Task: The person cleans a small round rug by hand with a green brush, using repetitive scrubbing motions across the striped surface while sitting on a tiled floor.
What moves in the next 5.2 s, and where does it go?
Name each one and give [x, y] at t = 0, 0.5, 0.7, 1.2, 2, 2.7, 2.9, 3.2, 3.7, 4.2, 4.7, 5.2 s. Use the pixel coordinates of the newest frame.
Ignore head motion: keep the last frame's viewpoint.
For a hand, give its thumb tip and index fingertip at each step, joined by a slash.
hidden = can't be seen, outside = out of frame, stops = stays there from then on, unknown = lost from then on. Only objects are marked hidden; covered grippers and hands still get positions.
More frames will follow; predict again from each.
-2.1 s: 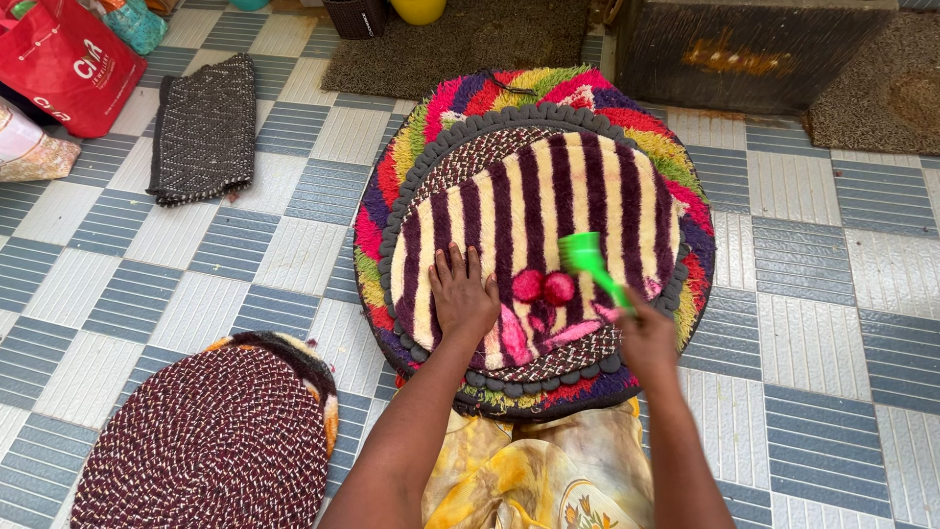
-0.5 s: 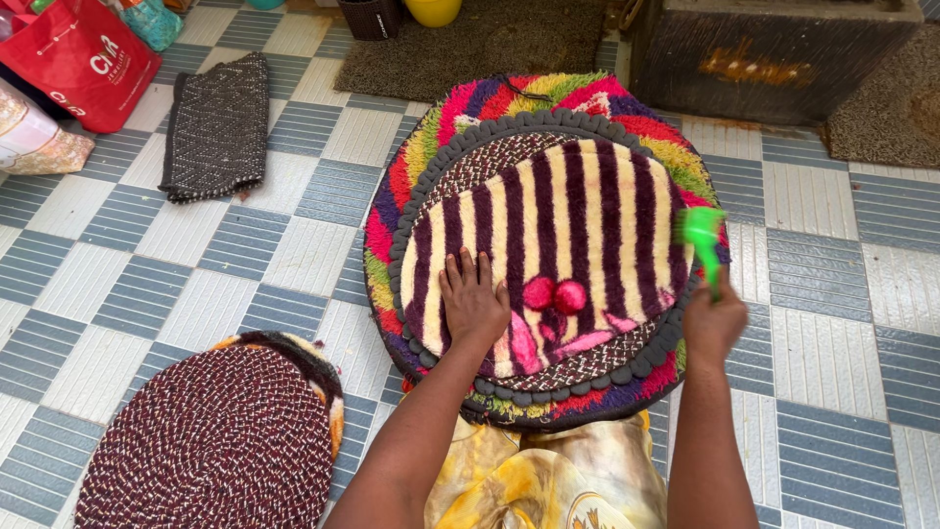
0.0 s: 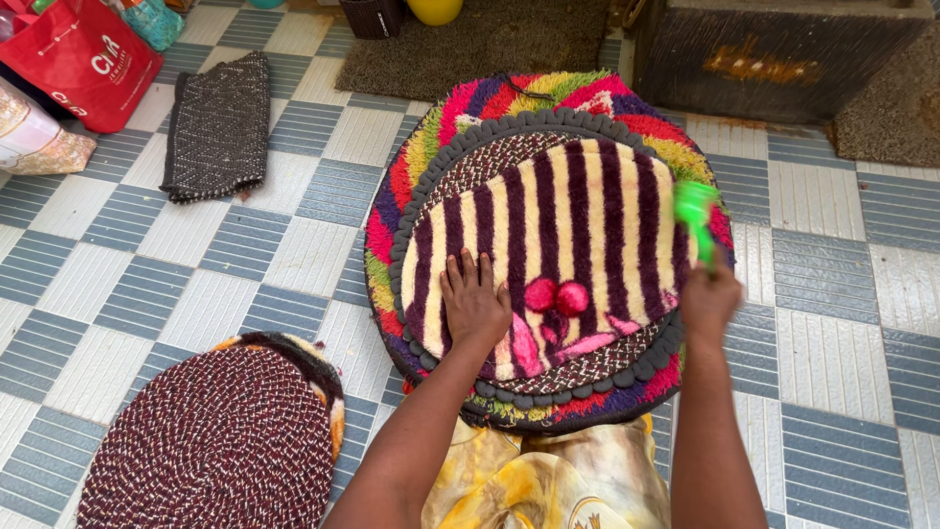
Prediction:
green scrub brush: [701, 225] [624, 203] [588, 207] [560, 188] [653, 193] [665, 219] [722, 228] [686, 240] [702, 267] [660, 300] [626, 287] [558, 309]
left hand: [502, 283]/[482, 253] [504, 281]/[482, 251] [502, 281]/[480, 251] [502, 282]/[480, 253] [501, 282]/[481, 253] [501, 283]/[480, 252] [501, 283]/[481, 253] [501, 283]/[479, 253] [500, 285]/[479, 254] [500, 285]/[478, 254] [546, 317]/[544, 314] [550, 331]/[566, 340]
right hand: [699, 267]/[699, 258] [633, 241]/[640, 228] [615, 239]/[616, 219] [578, 217]/[580, 200] [656, 233]/[666, 215] [669, 254]/[680, 236] [713, 259]/[731, 241] [693, 280]/[703, 263] [707, 309]/[718, 288] [686, 347]/[687, 323] [626, 345]/[648, 306] [612, 323]/[627, 297]

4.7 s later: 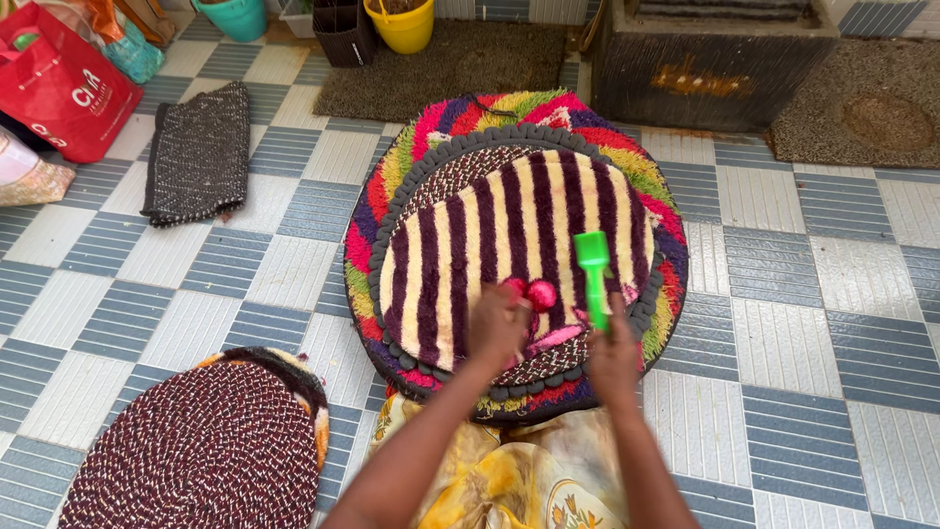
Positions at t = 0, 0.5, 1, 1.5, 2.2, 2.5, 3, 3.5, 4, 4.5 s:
green scrub brush: [595, 278] [535, 303] [544, 328] [501, 352] [469, 360] [403, 322] [461, 295] [465, 291] [420, 279] [397, 264]
left hand: [523, 310]/[522, 308] [528, 324]/[544, 331] [525, 345]/[542, 362] [481, 372]/[498, 380] [450, 383]/[471, 387] [403, 347]/[420, 346] [456, 325]/[467, 316] [451, 307]/[468, 308] [401, 293]/[418, 295] [387, 274]/[399, 271]
right hand: [598, 331]/[616, 293] [585, 312]/[598, 288] [605, 309]/[622, 281] [591, 304]/[602, 281] stops

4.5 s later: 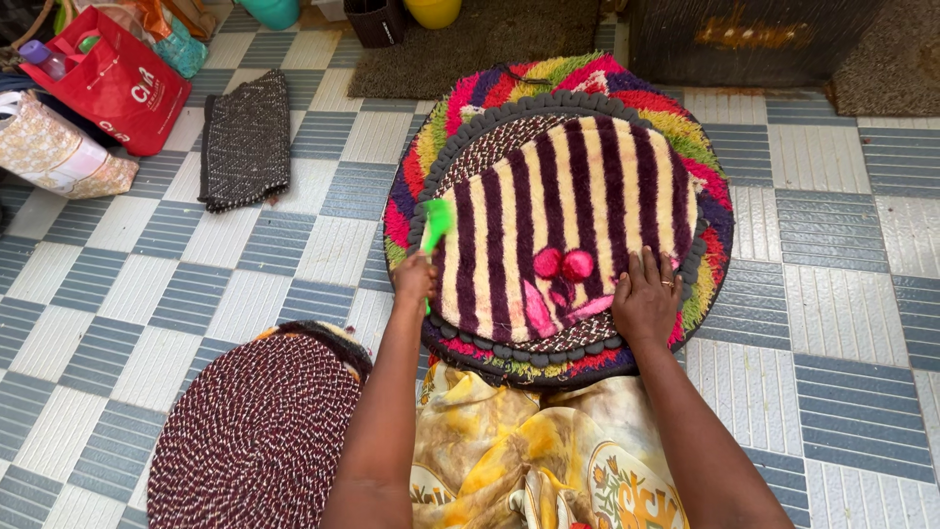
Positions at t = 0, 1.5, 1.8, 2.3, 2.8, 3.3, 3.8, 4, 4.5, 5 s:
green scrub brush: [432, 241] [511, 180] [505, 193] [427, 225] [427, 263] [406, 267] [425, 285] [502, 312] [495, 325] [457, 332]
left hand: [422, 251]/[433, 248] [512, 204]/[513, 199] [502, 226]/[496, 214] [419, 240]/[427, 240] [419, 280]/[430, 278] [410, 289]/[418, 284] [421, 307]/[430, 301] [479, 325]/[487, 321] [474, 344]/[484, 331] [441, 354]/[451, 340]

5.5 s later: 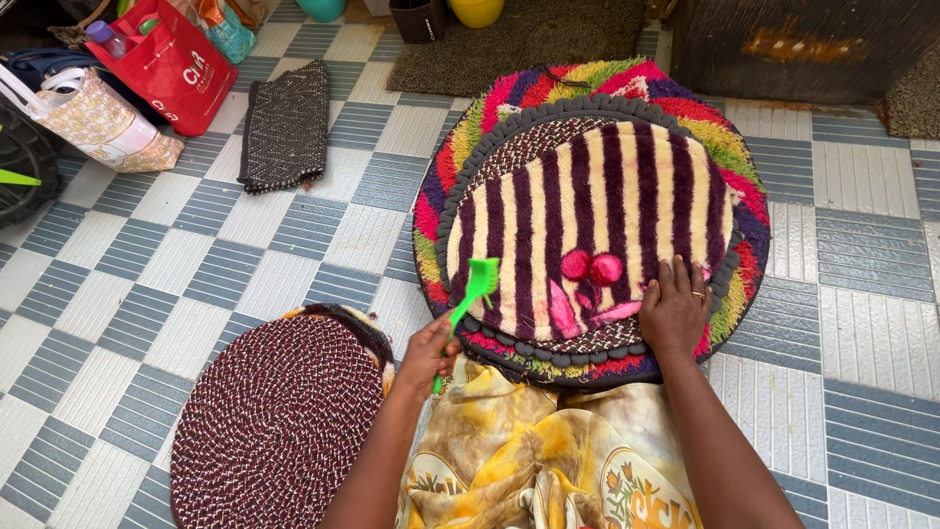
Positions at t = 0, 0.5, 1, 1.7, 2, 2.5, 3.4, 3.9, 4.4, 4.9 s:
green scrub brush: [466, 303] [529, 299] [518, 271] [516, 242] [502, 237] [497, 232] [507, 202] [534, 185] [546, 183] [507, 211]
left hand: [446, 321]/[456, 308] [511, 315]/[522, 304] [504, 288]/[513, 276] [505, 262]/[511, 250] [492, 252]/[496, 243] [483, 242]/[492, 236] [498, 215]/[500, 204] [532, 199]/[532, 187] [538, 200]/[542, 189] [497, 226]/[501, 218]
right hand: [655, 282]/[665, 261] [653, 283]/[662, 261] [653, 283]/[663, 261] [629, 266]/[649, 241] stops

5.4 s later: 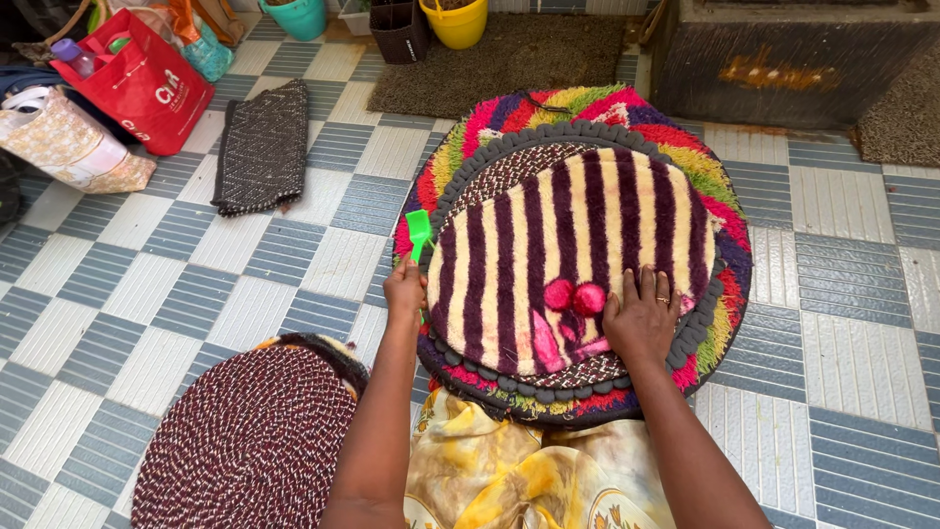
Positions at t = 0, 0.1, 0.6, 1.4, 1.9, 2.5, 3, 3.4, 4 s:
green scrub brush: [417, 247] [431, 255] [471, 300] [482, 347] [484, 367] [455, 356] [442, 320] [459, 307] [475, 267]
left hand: [412, 259]/[416, 246] [425, 274]/[429, 261] [455, 323]/[462, 310] [467, 372]/[473, 354] [466, 397]/[473, 375] [443, 383]/[449, 364] [434, 350]/[435, 331] [455, 333]/[456, 313] [484, 286]/[496, 282]
right hand: [615, 296]/[633, 270] [616, 295]/[633, 270] [617, 295]/[634, 271] [619, 293]/[636, 269] [621, 292]/[637, 268] [620, 292]/[636, 270] [618, 292]/[634, 268] [618, 292]/[634, 268] [510, 309]/[504, 294]

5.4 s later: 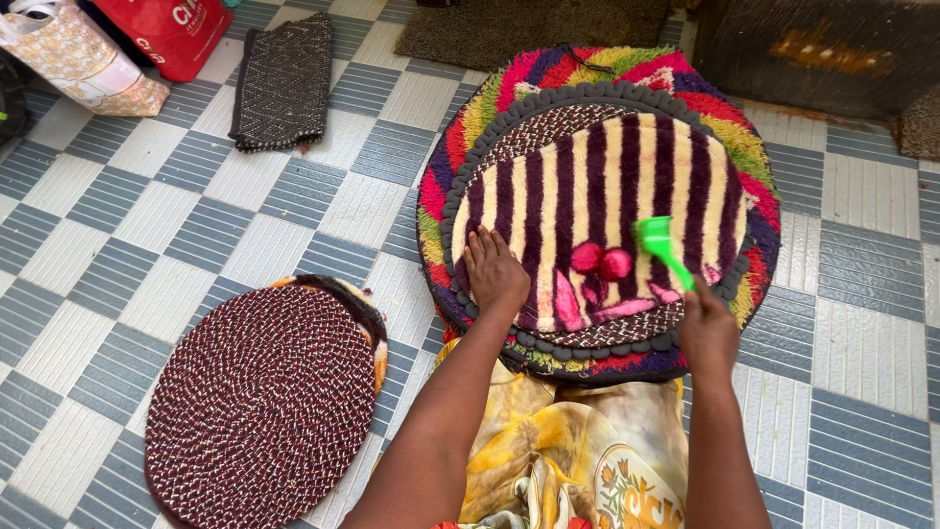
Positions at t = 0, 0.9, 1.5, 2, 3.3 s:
green scrub brush: [668, 257] [712, 276] [696, 258] [689, 236] [611, 176]
left hand: [511, 252]/[490, 230] [510, 254]/[490, 231] [509, 254]/[489, 229] [512, 255]/[495, 222] [542, 256]/[515, 233]
right hand: [683, 295]/[690, 282] [744, 316]/[748, 303] [706, 295]/[711, 284] [708, 272]/[711, 265] [628, 214]/[632, 201]

